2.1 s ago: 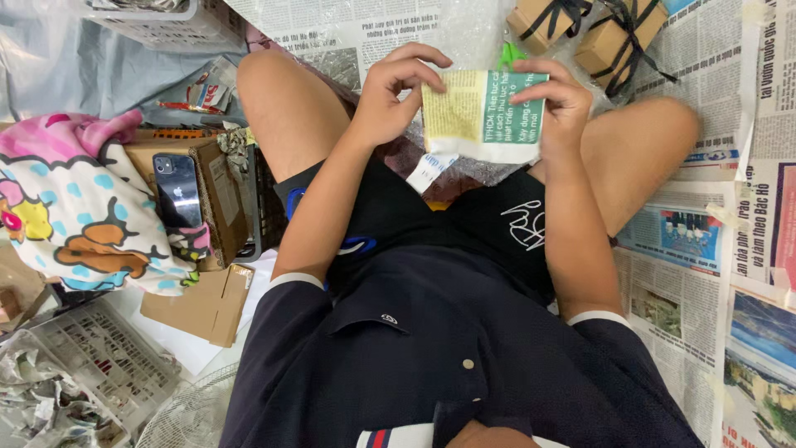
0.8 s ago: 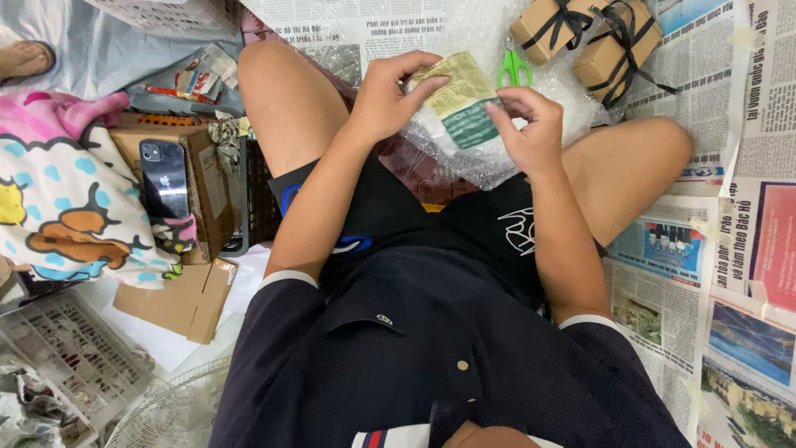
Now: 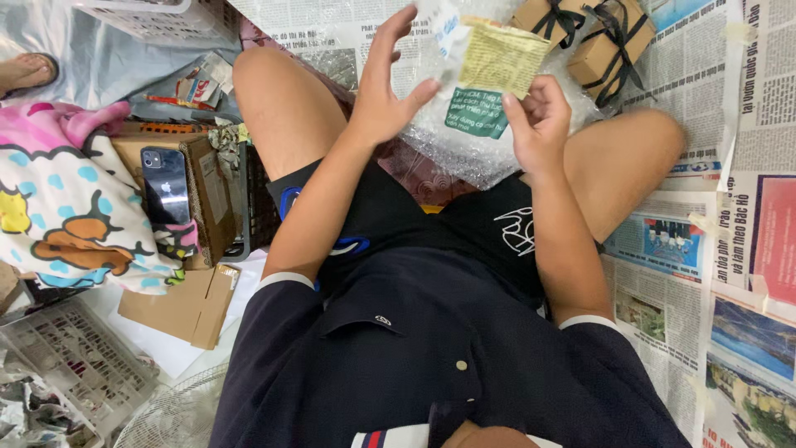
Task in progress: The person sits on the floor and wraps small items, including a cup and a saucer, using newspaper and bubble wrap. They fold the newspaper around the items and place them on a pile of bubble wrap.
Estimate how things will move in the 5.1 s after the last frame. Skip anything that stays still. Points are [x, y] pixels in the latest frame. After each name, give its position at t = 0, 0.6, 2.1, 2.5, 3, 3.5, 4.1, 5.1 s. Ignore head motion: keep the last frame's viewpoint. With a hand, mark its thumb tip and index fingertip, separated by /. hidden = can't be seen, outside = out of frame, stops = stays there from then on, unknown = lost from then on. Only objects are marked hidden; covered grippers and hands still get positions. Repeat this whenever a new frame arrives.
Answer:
green and yellow newspaper piece: [489, 77] [469, 111] [460, 127] [471, 107] [467, 102] [462, 106] [466, 105] [422, 127]
left hand: [439, 86]/[411, 11] [458, 118]/[462, 92] [415, 109]/[443, 108] [441, 88]/[455, 48] [446, 87]/[454, 60] [446, 108]/[453, 73] [453, 101]/[459, 71] [429, 119]/[433, 107]
right hand: [506, 96]/[517, 90] [479, 122]/[487, 85] [508, 133]/[477, 109] [494, 108]/[496, 97] [493, 107]/[500, 76] [493, 101]/[499, 78] [483, 112]/[500, 95] [456, 106]/[458, 97]

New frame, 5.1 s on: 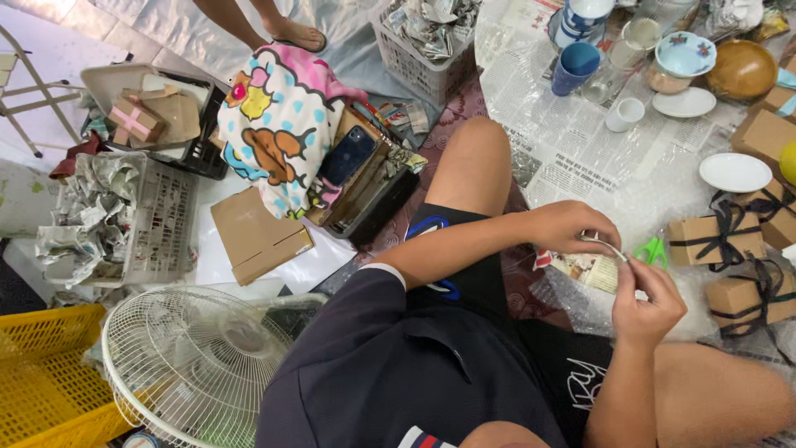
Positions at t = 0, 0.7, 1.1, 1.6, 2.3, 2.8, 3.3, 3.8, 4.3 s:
green and yellow newspaper piece: [587, 258] [602, 271] [615, 258] [610, 264] [625, 261] [621, 270] [630, 275] [608, 246] [417, 49]
left hand: [603, 257]/[613, 251] [613, 259]/[623, 251] [619, 244]/[630, 232] [601, 238]/[619, 251] [623, 245]/[631, 239] [623, 249]/[635, 244] [624, 259]/[635, 251] [600, 225]/[614, 217] [434, 48]/[417, 43]
right hand: [625, 263]/[632, 259] [642, 270]/[652, 262] [634, 269]/[638, 257] [642, 284]/[631, 269] [644, 272]/[658, 262] [646, 273]/[645, 267] [651, 278]/[647, 271] [620, 279]/[632, 261] [574, 240]/[599, 207]

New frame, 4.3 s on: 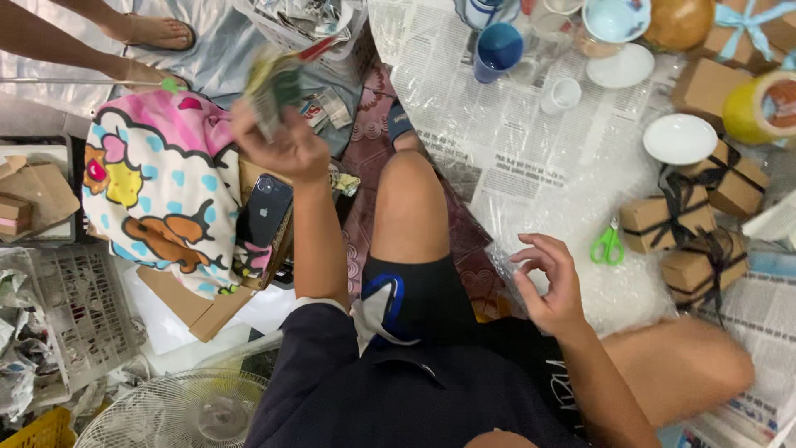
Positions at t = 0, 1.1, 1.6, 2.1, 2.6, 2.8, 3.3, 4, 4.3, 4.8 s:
green and yellow newspaper piece: [276, 85] outside stops
white newspaper wrapping sheet: hidden hidden outside outside outside [722, 80] [649, 202] [665, 206] [682, 228] [690, 227]
left hand: [290, 106]/[265, 105] [602, 63]/outside [625, 131]/[664, 79] [626, 114]/[659, 68] [617, 116]/[640, 75] [638, 133]/[654, 103] [621, 207]/[631, 188] [623, 229]/[630, 209] [636, 221]/[648, 209] [633, 223]/[636, 217]
right hand: [517, 273]/[536, 239] [626, 208]/[641, 175] [665, 73]/[677, 38] outside outside [757, 105]/[709, 100] [652, 241]/[604, 223] [634, 238]/[630, 214] [636, 235]/[623, 210] [629, 233]/[640, 213]

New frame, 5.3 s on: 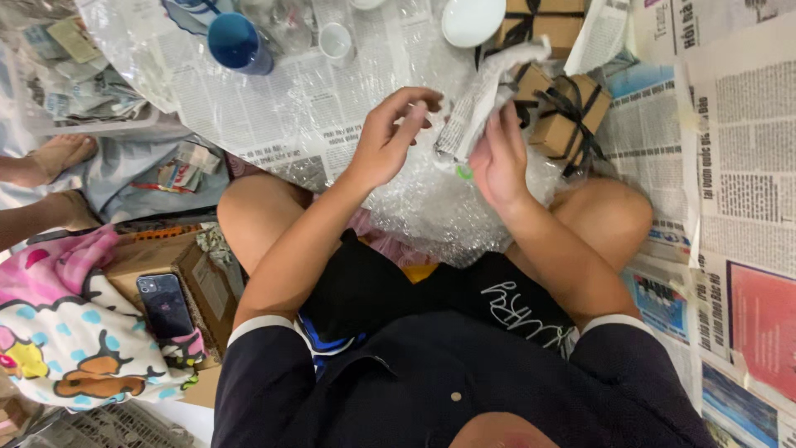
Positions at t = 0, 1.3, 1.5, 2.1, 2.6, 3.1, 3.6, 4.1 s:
white newspaper wrapping sheet: [483, 100] [466, 112] [458, 108] [464, 112] [456, 118] [427, 225] [411, 251] [403, 240]
left hand: [426, 113]/[440, 103] [415, 115]/[410, 108] [408, 114]/[406, 101] [423, 121]/[405, 108] [424, 137]/[404, 113] [395, 243]/[377, 222] [387, 260]/[374, 240] [388, 251]/[380, 236]
right hand: [496, 120]/[493, 89] [509, 103]/[491, 97] [510, 99]/[492, 94] [511, 106]/[492, 100] [505, 101]/[494, 90] [475, 168]/[463, 154] [451, 203]/[443, 185] [440, 189]/[427, 181]

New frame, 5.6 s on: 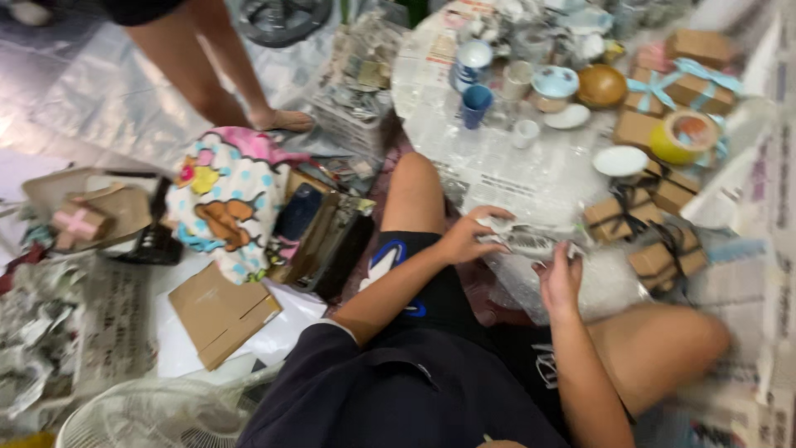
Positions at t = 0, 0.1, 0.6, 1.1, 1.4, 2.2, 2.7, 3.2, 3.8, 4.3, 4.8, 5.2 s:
white newspaper wrapping sheet: [529, 239] [530, 238] [538, 236] [542, 239] [546, 228] [538, 217] [528, 227] [582, 239] [603, 254] [575, 258] [566, 269] [569, 255]
left hand: [504, 251]/[507, 235] [505, 251]/[504, 237] [513, 251]/[513, 228] [518, 247]/[520, 230] [512, 245]/[510, 230] [487, 221]/[488, 221] [483, 210]/[510, 220] [509, 236]/[516, 235] [523, 174]/[512, 161] unknown
right hand: [562, 242]/[566, 232] [566, 247]/[572, 245] [562, 255]/[569, 244] [563, 257]/[562, 244] [551, 250]/[542, 243] [542, 261]/[553, 247] [529, 266]/[534, 254] [573, 274]/[570, 256] [616, 299]/[610, 284] [584, 296]/[591, 279] [586, 296]/[597, 277] [609, 275]/[624, 269]

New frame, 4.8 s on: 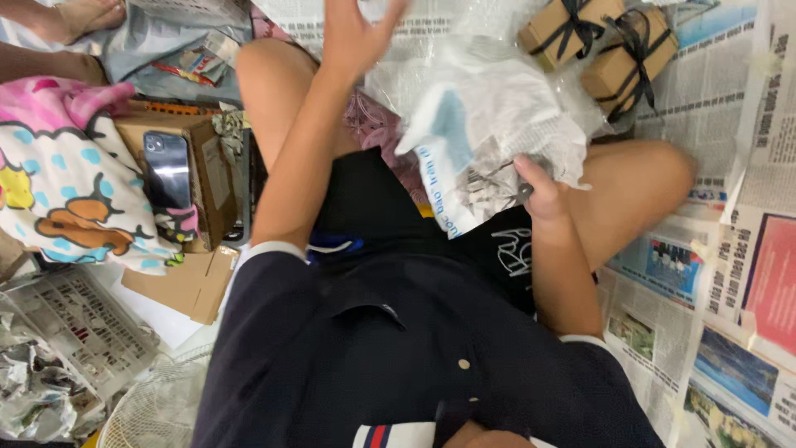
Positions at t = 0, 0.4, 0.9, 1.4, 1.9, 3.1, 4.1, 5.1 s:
white newspaper wrapping sheet: [491, 131] [486, 122] [478, 101] [476, 101] [481, 100] [482, 106] [425, 172] [453, 87]
right hand: [520, 158]/[529, 125] [540, 129]/[558, 110] [538, 107]/[536, 102] [516, 117]/[522, 100] [529, 104]/[536, 91] [533, 98]/[539, 87] [460, 182]/[461, 151] [493, 100]/[495, 88]

